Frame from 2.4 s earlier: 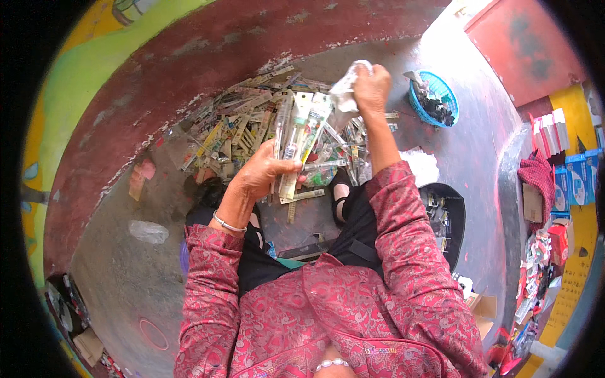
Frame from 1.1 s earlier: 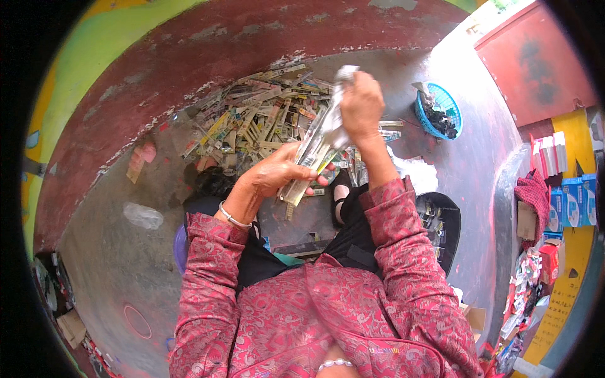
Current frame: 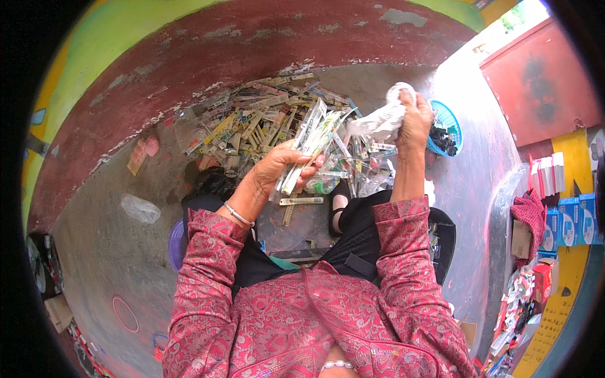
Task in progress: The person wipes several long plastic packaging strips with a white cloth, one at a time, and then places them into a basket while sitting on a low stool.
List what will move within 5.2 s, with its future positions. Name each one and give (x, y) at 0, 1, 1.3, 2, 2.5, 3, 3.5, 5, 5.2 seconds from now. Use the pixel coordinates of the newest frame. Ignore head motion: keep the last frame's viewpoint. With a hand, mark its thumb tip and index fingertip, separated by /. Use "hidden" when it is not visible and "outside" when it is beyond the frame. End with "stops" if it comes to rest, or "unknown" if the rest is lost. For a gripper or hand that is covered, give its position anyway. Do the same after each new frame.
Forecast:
bunch of long plastic packaging strips: (308, 149) (315, 136) (312, 145) (306, 139) (312, 153) (300, 173) (302, 166) (312, 166) (312, 167)
white cloth: (383, 115) (325, 142) (330, 135) (355, 113) (356, 114) (314, 115) (302, 112) (346, 149) (343, 149)
left hand: (309, 155)/(323, 145) (316, 158)/(304, 122) (317, 171)/(325, 133) (317, 156)/(321, 146) (314, 177)/(322, 160) (311, 176)/(318, 154) (313, 182)/(321, 162) (311, 189)/(319, 172) (317, 186)/(320, 173)
right hand: (403, 89)/(400, 90) (319, 120)/(328, 115) (331, 119)/(336, 110) (350, 108)/(359, 101) (365, 97)/(367, 93) (294, 147)/(289, 133) (308, 124)/(308, 108) (327, 133)/(327, 130) (324, 133)/(326, 132)

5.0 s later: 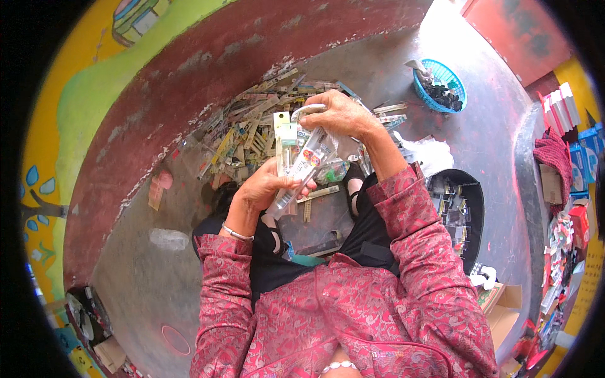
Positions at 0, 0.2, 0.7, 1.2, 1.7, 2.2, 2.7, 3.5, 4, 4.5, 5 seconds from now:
bunch of long plastic packaging strips: (299, 159) (300, 160) (262, 148) (257, 162) (226, 132) (270, 131) (267, 153) (279, 154) (274, 160) (229, 160) (241, 126)
white cloth: (331, 132) (328, 134) (295, 131) (301, 124) (316, 117) (311, 179) (318, 183) (308, 100) (270, 128) (286, 140) (261, 183)
left hand: (301, 182)/(309, 163) (307, 177)/(311, 163) (267, 176)/(275, 156) (255, 177)/(257, 167) (244, 131)/(244, 120) (281, 141)/(290, 130) (245, 130)/(265, 110) (279, 143)/(276, 120) (256, 133)/(257, 119) (212, 135)/(216, 132) (206, 122)/(207, 116)
right hand: (306, 123)/(308, 119) (304, 124)/(308, 122) (292, 91)/(278, 108) (284, 107)/(277, 105) (313, 84)/(309, 92) (277, 168)/(274, 158) (276, 183)/(275, 176) (299, 93)/(300, 93) (272, 132)/(271, 125) (261, 172)/(252, 165) (253, 158)/(253, 165)

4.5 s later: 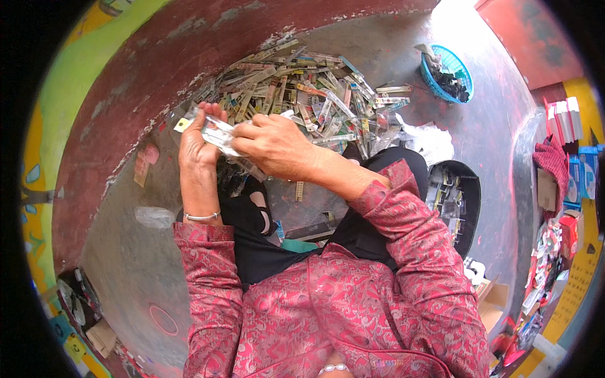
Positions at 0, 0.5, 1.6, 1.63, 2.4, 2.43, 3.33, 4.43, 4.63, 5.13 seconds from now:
bunch of long plastic packaging strips: (217, 137) (233, 99) (299, 132) (301, 133) (291, 139) (291, 139) (288, 174) (272, 135) (274, 142) (290, 123)
white cloth: (284, 117) (252, 165) (325, 127) (327, 129) (320, 110) (320, 111) hidden (321, 98) (313, 140) (318, 123)
left hand: (199, 109)/(204, 105) (193, 94)/(194, 87) (276, 128)/(312, 142) (284, 138)/(316, 144) (301, 156)/(316, 141) (300, 155)/(316, 139) (308, 152)/(308, 147) (288, 139)/(297, 139) (274, 145)/(297, 154) (274, 120)/(305, 132)
right hand: (253, 153)/(243, 144) (244, 137)/(243, 144) (293, 110)/(294, 99) (291, 113)/(292, 102) (297, 79)/(291, 67) (297, 80)/(292, 68) (261, 117)/(256, 100) (318, 62)/(310, 69) (286, 103)/(255, 107) (290, 97)/(290, 94)

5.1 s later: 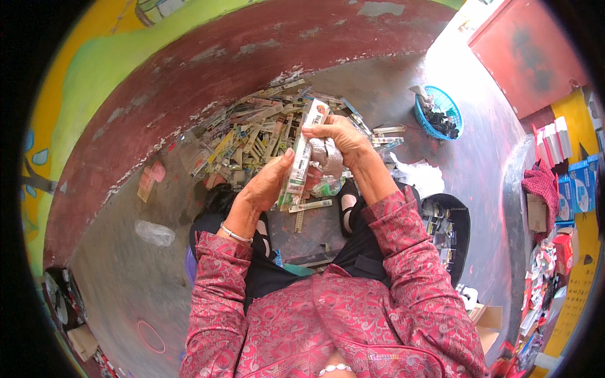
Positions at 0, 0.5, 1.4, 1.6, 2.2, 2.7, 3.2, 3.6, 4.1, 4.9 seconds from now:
bunch of long plastic packaging strips: (302, 154) (298, 147) (303, 144) (299, 149) (299, 148) (298, 153) (297, 156) (300, 155) (305, 174) (297, 155)
white cloth: (326, 156) (339, 130) (326, 162) (326, 155) (333, 157) (326, 159) (337, 158) (337, 154) (314, 132) (338, 116)
left hand: (291, 150)/(314, 163) (309, 161)/(314, 160) (313, 163)/(311, 159) (300, 152)/(311, 154) (305, 154)/(310, 147) (314, 159)/(311, 148) (301, 149)/(312, 150) (313, 164)/(316, 152) (318, 183)/(324, 170) (304, 171)/(309, 160)
right hand: (304, 132)/(304, 130) (341, 96)/(337, 106) (303, 126)/(312, 133) (310, 124)/(307, 127) (320, 126)/(317, 124) (312, 119)/(306, 126) (314, 126)/(316, 131) (318, 117)/(325, 123) (302, 116)/(309, 106) (352, 88)/(357, 93)

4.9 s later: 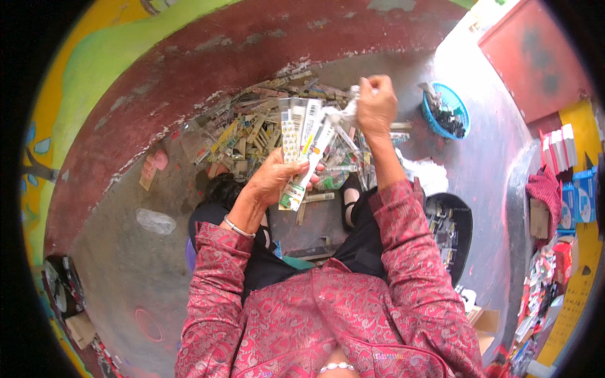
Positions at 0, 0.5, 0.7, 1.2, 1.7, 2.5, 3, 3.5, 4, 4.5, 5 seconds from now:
bunch of long plastic packaging strips: (302, 146) (303, 141) (307, 142) (311, 180) (308, 151) (307, 147) (308, 155) (307, 150) (309, 144) (307, 189) (306, 140)
white cloth: (346, 109) (336, 160) (339, 164) (317, 167) (318, 166) (323, 138) (342, 113) (330, 162) (334, 153) (324, 174) (362, 133)
left hand: (308, 163)/(315, 152) (311, 152)/(315, 141) (314, 157)/(319, 142) (323, 171)/(329, 153) (323, 163)/(324, 149) (320, 163)/(325, 151) (318, 170)/(324, 157) (321, 165)/(324, 150) (319, 160)/(322, 147) (326, 167)/(331, 160) (310, 150)/(316, 145)
right hand: (361, 81)/(366, 86) (313, 125)/(314, 128) (316, 127)/(316, 128) (303, 119)/(313, 119) (295, 130)/(321, 130) (317, 111)/(325, 103) (346, 83)/(354, 94) (314, 129)/(320, 132) (329, 125)/(331, 126) (304, 123)/(313, 120) (363, 88)/(358, 106)

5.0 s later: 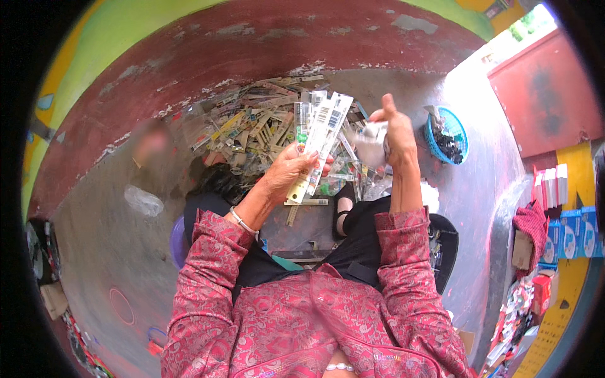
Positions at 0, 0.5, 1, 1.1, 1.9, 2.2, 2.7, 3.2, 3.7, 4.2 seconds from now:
bunch of long plastic packaging strips: (317, 142) (324, 149) (324, 147) (323, 142) (334, 153) (335, 132) (328, 158) (317, 150) (304, 123) (320, 152)
white cloth: (371, 144) (348, 170) (348, 170) (344, 166) (369, 111) (370, 112) (371, 113) (394, 124) (309, 137) (335, 106)
left hand: (319, 152)/(325, 148) (316, 145)/(330, 151) (316, 145)/(329, 148) (323, 155)/(328, 147) (326, 174)/(328, 163) (327, 167)/(325, 151) (325, 174)/(328, 161) (322, 165)/(325, 154) (314, 143)/(316, 132) (323, 162)/(327, 153)
right hand: (379, 101)/(371, 117) (332, 136)/(331, 119) (335, 131)/(333, 119) (333, 130)/(331, 117) (401, 84)/(402, 84) (303, 143)/(309, 129) (388, 97)/(384, 97) (399, 97)/(383, 96) (326, 139)/(320, 114) (348, 106)/(353, 98)

